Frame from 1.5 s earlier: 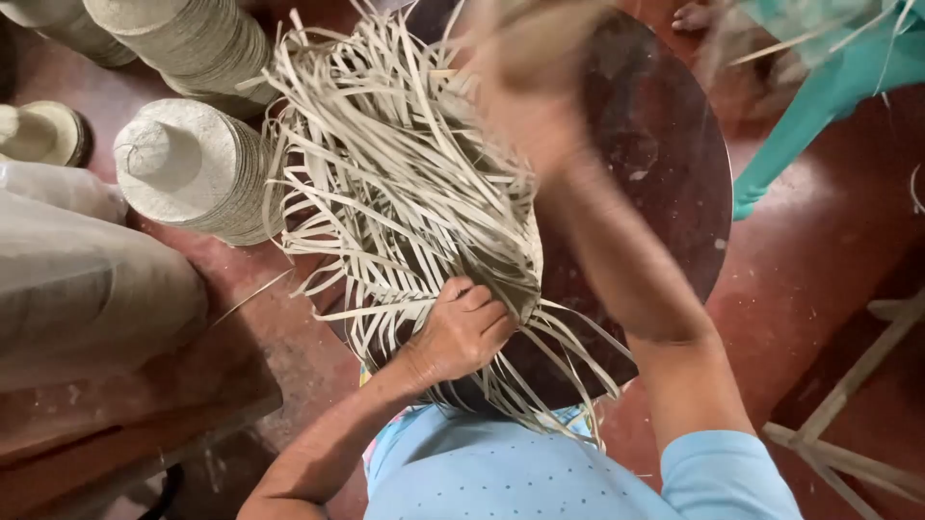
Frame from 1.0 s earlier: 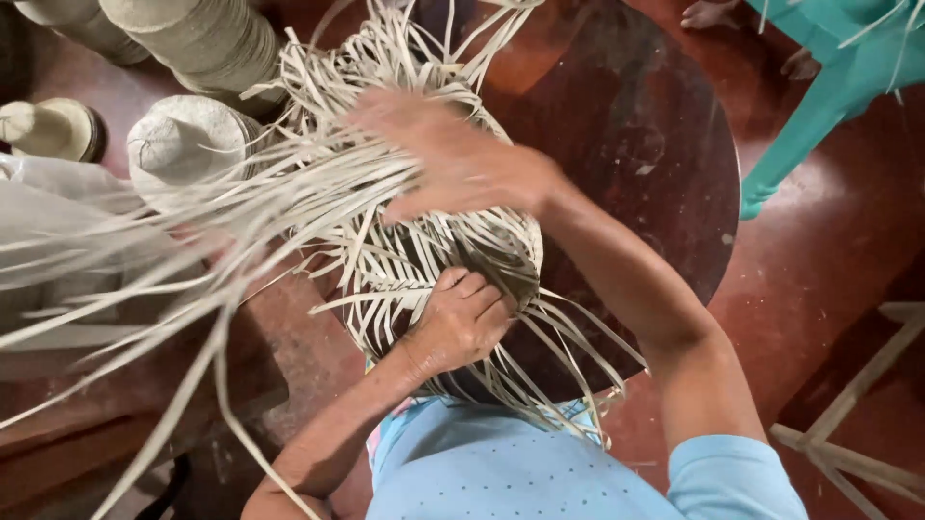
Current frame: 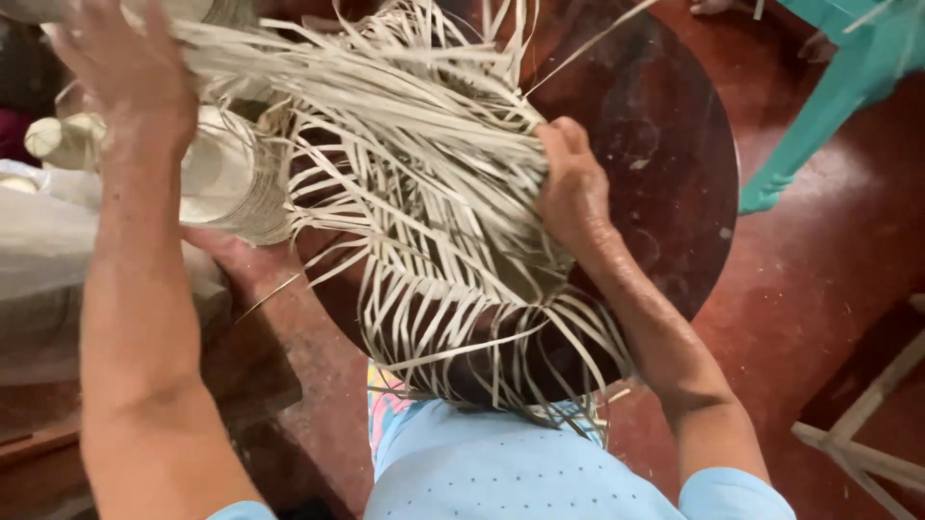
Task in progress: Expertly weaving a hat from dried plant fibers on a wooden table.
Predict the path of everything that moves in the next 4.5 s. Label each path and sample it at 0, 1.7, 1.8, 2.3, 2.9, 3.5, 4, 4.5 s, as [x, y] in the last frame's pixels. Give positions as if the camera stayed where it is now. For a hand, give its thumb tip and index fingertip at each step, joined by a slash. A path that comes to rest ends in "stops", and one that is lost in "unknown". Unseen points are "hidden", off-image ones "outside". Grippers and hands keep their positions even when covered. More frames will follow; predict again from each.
partly woven straw hat with loose strands: [441, 181] [440, 185] [437, 187] [440, 204] [467, 185] [454, 190] [433, 195] [438, 192]
right hand: [554, 167]/[530, 137] [537, 183]/[521, 143] [535, 184]/[519, 143] [445, 217]/[419, 104] [501, 147]/[485, 63] [541, 214]/[510, 131] [537, 219]/[509, 144] [540, 220]/[490, 179]

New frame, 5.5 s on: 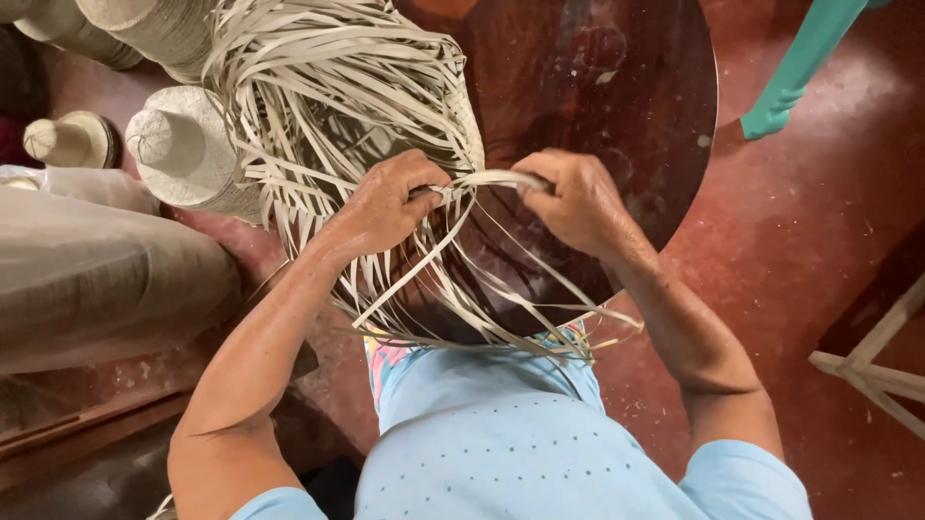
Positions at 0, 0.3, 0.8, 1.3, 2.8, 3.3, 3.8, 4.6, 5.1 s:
partly woven straw hat with loose strands: [390, 130] [386, 128] [375, 130] [357, 129] [449, 64] [440, 91] [453, 79] [440, 80] [423, 80]
left hand: [438, 193]/[446, 188] [458, 200]/[450, 196] [470, 209]/[443, 211] [426, 178]/[414, 184] [471, 140]/[464, 142] [288, 67]/[318, 53] [243, 100]/[231, 111] [438, 169]/[439, 165] [445, 164]/[444, 155]
right hand: [518, 193]/[510, 176] [510, 167]/[511, 176] [490, 198]/[490, 206] outside [549, 131]/[564, 109] [489, 213]/[533, 230] [479, 204]/[489, 223] [450, 159]/[465, 184] [430, 153]/[427, 162]

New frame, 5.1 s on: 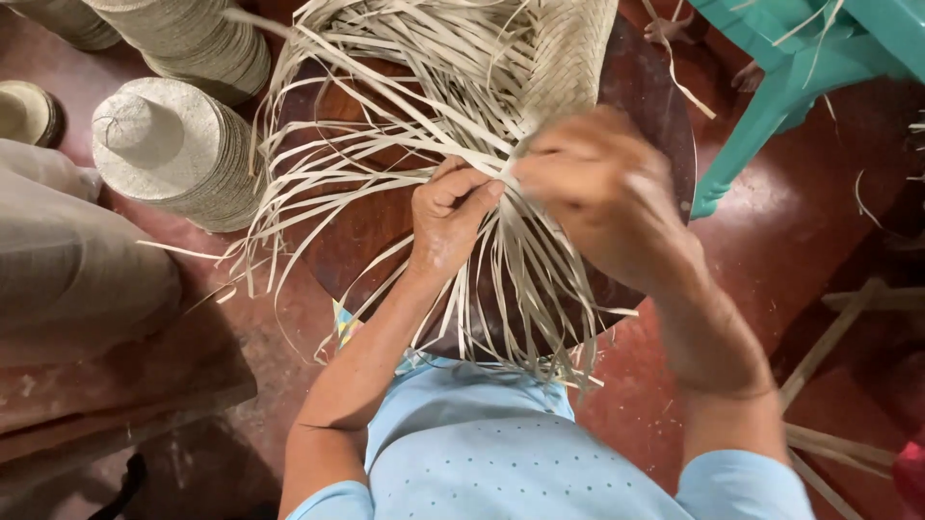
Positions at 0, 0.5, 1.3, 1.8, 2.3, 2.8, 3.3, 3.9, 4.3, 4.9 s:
left hand: [501, 185]/[504, 178] [498, 177]/[501, 190] [500, 155]/[492, 161] [490, 167]/[500, 154] [500, 163]/[506, 166] [512, 168]/[515, 164] [517, 177]/[507, 175] [490, 162]/[480, 192] [480, 161]/[466, 195] [498, 151]/[501, 165]
right hand: [521, 167]/[517, 175] [527, 140]/[516, 170] [507, 114]/[515, 151] [503, 184]/[525, 200] [524, 168]/[531, 169] [530, 198]/[527, 192] [521, 170]/[499, 177] [500, 132]/[507, 147] [509, 162]/[527, 175] [530, 194]/[533, 203]

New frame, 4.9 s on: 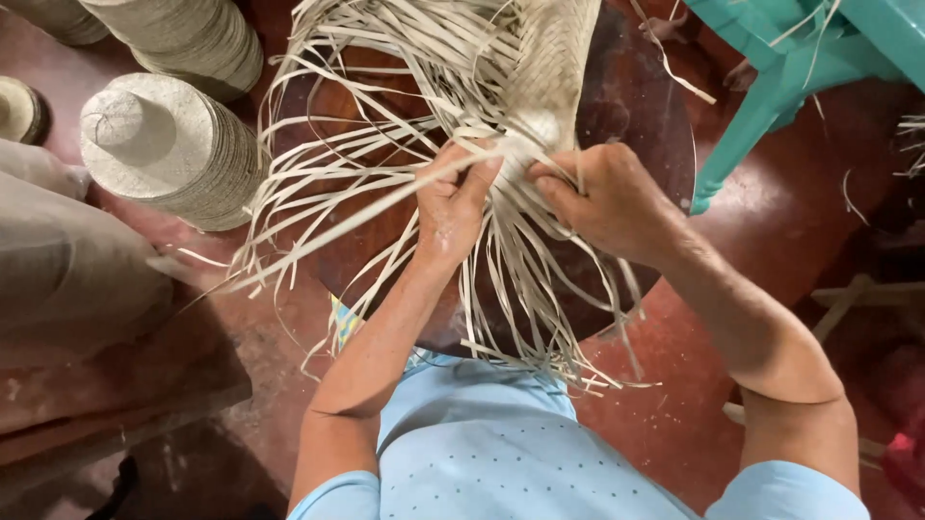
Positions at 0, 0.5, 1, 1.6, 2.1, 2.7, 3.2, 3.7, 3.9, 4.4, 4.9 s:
left hand: [501, 146]/[504, 160] [502, 159]/[503, 160] [512, 168]/[513, 176] [495, 163]/[488, 192] [485, 160]/[476, 190] [511, 150]/[513, 158] [523, 165]/[518, 160] [511, 160]/[510, 188] [504, 157]/[505, 175] [498, 152]/[493, 164] [492, 142]/[493, 166]
right hand: [534, 188]/[536, 198] [525, 192]/[526, 192] [503, 157]/[516, 180] [492, 154]/[501, 143] [518, 182]/[528, 183] [554, 193]/[554, 187] [541, 151]/[553, 176] [509, 134]/[545, 133] [512, 136]/[530, 135] [519, 160]/[549, 158] [689, 154]/[722, 123]

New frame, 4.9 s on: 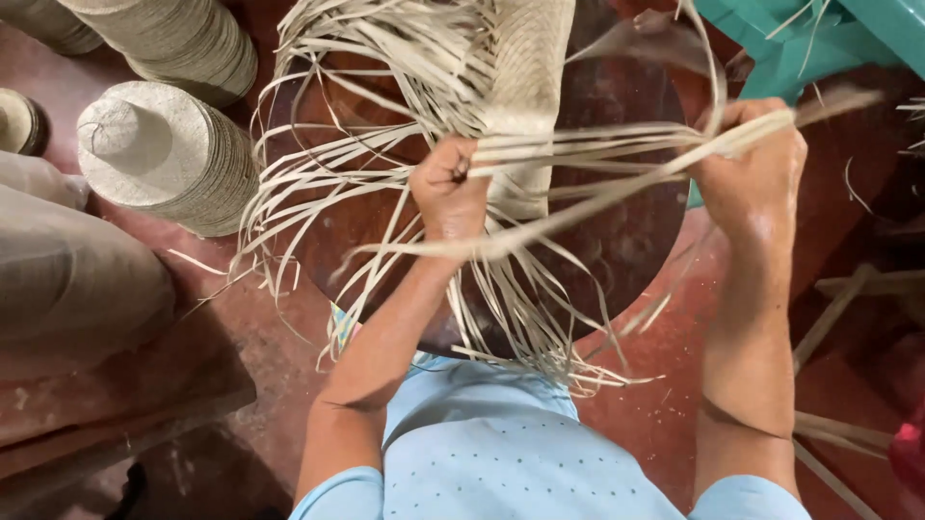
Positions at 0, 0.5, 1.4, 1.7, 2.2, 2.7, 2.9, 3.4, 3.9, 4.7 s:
partly woven straw hat with loose strands: [491, 108] [484, 106] [463, 115] [467, 114] [468, 115] [451, 107] [457, 107] [450, 111] [461, 108] [466, 108]
left hand: [482, 145]/[484, 168] [487, 165]/[481, 159] [231, 77]/[297, 102] [431, 172]/[436, 178] [468, 160]/[460, 148] [462, 160]/[444, 151] [458, 146]/[458, 137] [447, 169]/[424, 148] [152, 289]/[140, 309] [454, 182]/[452, 181]
right hand: [681, 151]/[714, 120] [495, 267]/[535, 192] [519, 244]/[527, 251] [522, 242]/[530, 251] [685, 150]/[677, 151] [466, 140]/[481, 163] [474, 149]/[476, 160] [469, 144]/[468, 166] [498, 143]/[503, 161] [503, 94]/[493, 91]

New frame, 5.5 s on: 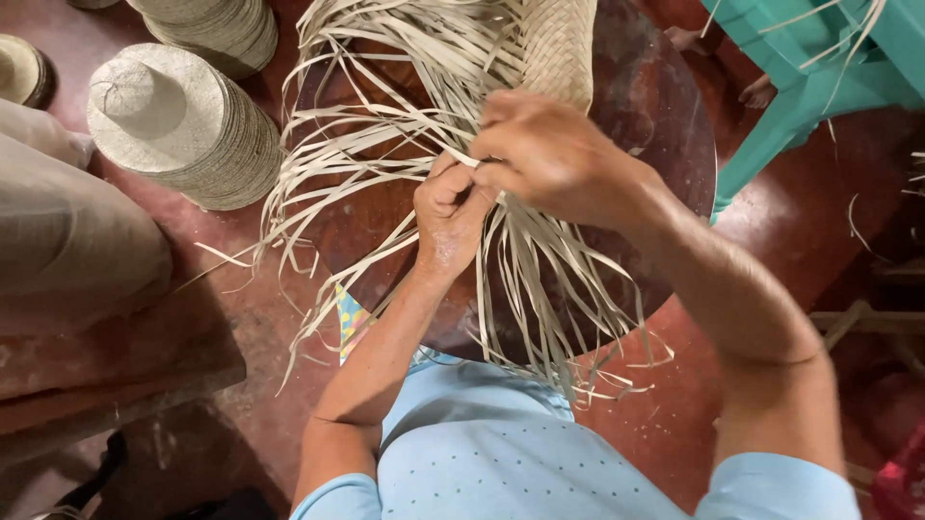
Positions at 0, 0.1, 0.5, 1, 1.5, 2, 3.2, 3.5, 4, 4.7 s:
partly woven straw hat with loose strands: [513, 108] [510, 107] [507, 108] [503, 108] [502, 104] [505, 112] [505, 95] [498, 92] [503, 96] [503, 100]
left hand: [500, 175]/[499, 179] [496, 176]/[492, 188] [490, 170]/[496, 170] [496, 171]/[498, 180] [499, 169]/[499, 169] [496, 160]/[496, 149] [497, 165]/[493, 189] [497, 166]/[493, 192] [508, 156]/[502, 170] [507, 163]/[514, 162]
right hand: [484, 161]/[509, 175] [477, 166]/[496, 171] [493, 138]/[507, 156] [484, 133]/[508, 140] [509, 176]/[516, 192] [529, 186]/[537, 185] [494, 130]/[500, 143] [484, 152]/[508, 165] [533, 232]/[548, 222] [539, 189]/[559, 220]

